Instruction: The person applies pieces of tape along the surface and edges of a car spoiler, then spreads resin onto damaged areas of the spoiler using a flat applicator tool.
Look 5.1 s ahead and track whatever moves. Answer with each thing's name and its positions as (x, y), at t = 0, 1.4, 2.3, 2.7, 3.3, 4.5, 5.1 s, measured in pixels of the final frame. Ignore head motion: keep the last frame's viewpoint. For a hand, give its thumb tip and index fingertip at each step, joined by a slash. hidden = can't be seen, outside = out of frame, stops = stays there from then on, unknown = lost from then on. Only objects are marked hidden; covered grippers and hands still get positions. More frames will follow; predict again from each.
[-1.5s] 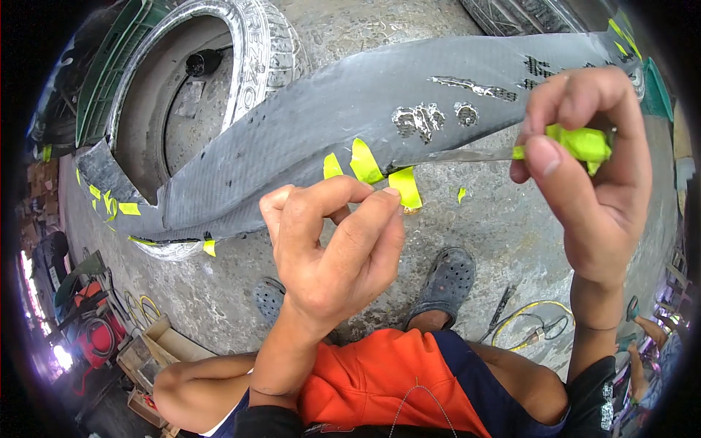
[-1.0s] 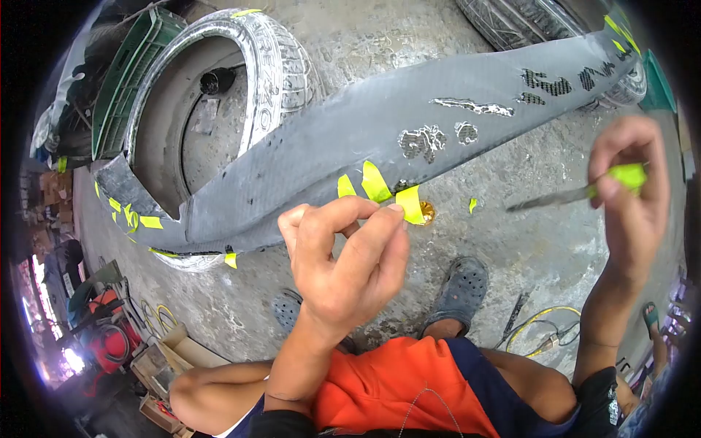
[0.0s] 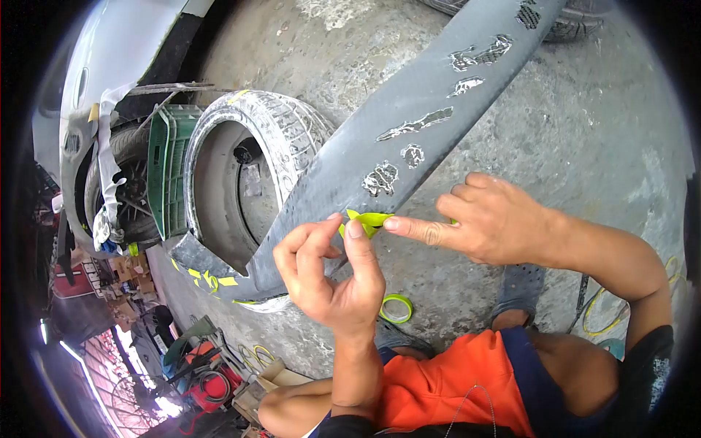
pointed neon yellow tape strip: (361, 223) (361, 223) (361, 223) (361, 225) (361, 231) (372, 246) (372, 241)
left hand: (354, 227)/(339, 218) (366, 208)/(326, 202) (311, 198)/(299, 187) (340, 221)/(341, 209) (347, 254)/(345, 248) (353, 274)/(346, 267) (352, 248)/(354, 240)
right hand: (448, 231)/(392, 233) (452, 231)/(397, 228) (461, 230)/(409, 221) (477, 238)/(430, 222) (496, 229)/(455, 201) (491, 225)/(449, 199) (482, 207)/(459, 177)

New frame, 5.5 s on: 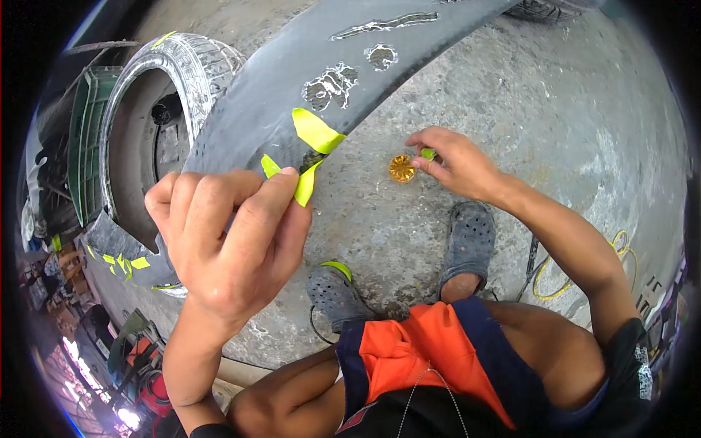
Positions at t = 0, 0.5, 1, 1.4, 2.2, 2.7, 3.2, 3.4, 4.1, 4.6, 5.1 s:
flat metal applicator with neon-taped handle: (423, 158) (442, 146) (478, 142) (402, 115) (394, 130) (389, 132) (422, 92) (447, 84) (456, 100) (474, 114) (454, 119)
pointed neon yellow tape strip: (306, 184) (313, 186) (319, 187) (318, 186) (315, 186) (315, 184) (309, 181) (301, 174) (299, 159) (292, 154) (292, 154)
left hand: (281, 193)/(285, 177) (278, 208)/(291, 187) (280, 212)/(290, 192) (283, 211)/(288, 191) (280, 211)/(282, 187) (277, 209)/(280, 186) (277, 201)/(274, 181) (276, 192)/(271, 174) (276, 155)/(261, 138) (211, 143)/(184, 119) (248, 194)/(247, 169)
right hand: (417, 163)/(414, 144) (441, 135)/(442, 128) (500, 91)/(488, 94) (448, 52)/(430, 39) (430, 100)/(418, 52) (433, 107)/(417, 40) (482, 57)/(457, 2) (511, 54)/(481, 6) (507, 69)/(484, 24) (525, 80)/(509, 38) (498, 85)/(486, 51)

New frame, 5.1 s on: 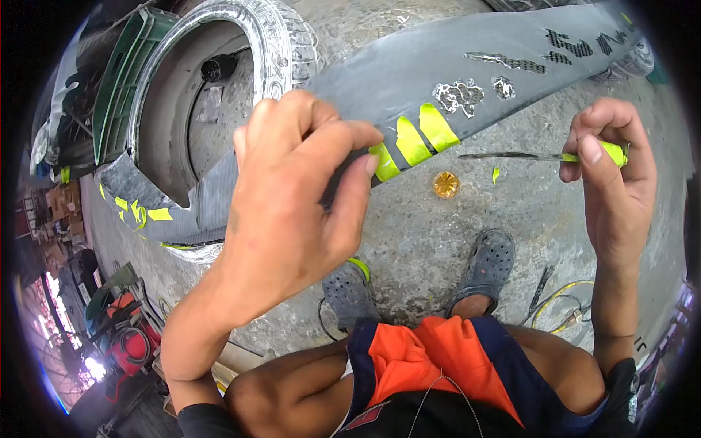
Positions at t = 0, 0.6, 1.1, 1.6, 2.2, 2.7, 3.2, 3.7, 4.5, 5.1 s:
flat metal applicator with neon-taped handle: (548, 157) (550, 157) (547, 162) (544, 159) (539, 161) (541, 165) (542, 167) (548, 115) (578, 142) (611, 98)
short neon yellow tape strip: (384, 162) (384, 161) (387, 169) (384, 174) (393, 192) (391, 195) (380, 177) (386, 189) stops
left hand: (351, 166)/(364, 141) (357, 147)/(354, 126) (359, 159)/(367, 147) (376, 214)/(376, 156) (365, 215)/(391, 200) (362, 221)/(386, 206) (354, 195)/(358, 179) (298, 118)/(283, 73) (316, 129)/(296, 79) (321, 129)/(293, 79)
right hand: (586, 143)/(581, 115) (585, 144)/(581, 119) (580, 144)/(576, 122) (578, 142)/(574, 121) (572, 146)/(568, 125) (563, 152)/(567, 134) (563, 155)/(566, 133) (590, 131)/(597, 99) (610, 152)/(618, 118) (633, 115)/(644, 93)

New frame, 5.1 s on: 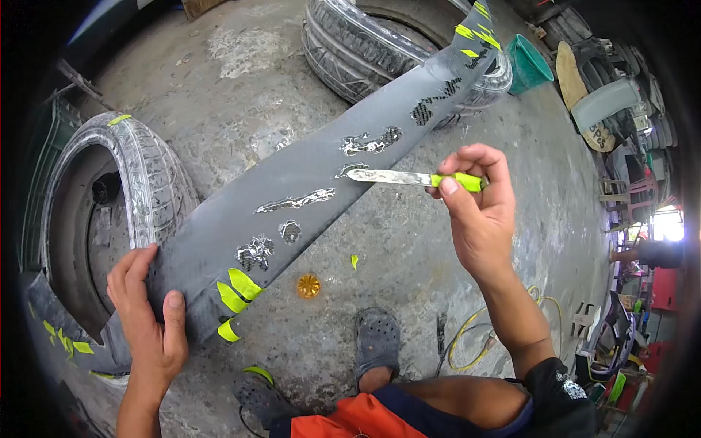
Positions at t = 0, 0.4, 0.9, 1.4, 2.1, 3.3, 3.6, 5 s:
flat metal applicator with neon-taped handle: (418, 178) (421, 170) (420, 157) (424, 157) (447, 152) (450, 136) (453, 140) (483, 117)
right hand: (447, 183)/(462, 150) (446, 174)/(461, 144) (444, 165)/(458, 138) (449, 162)/(464, 136) (472, 155)/(487, 132) (486, 128)/(476, 134) (489, 129)/(481, 137) (511, 115)/(508, 125)

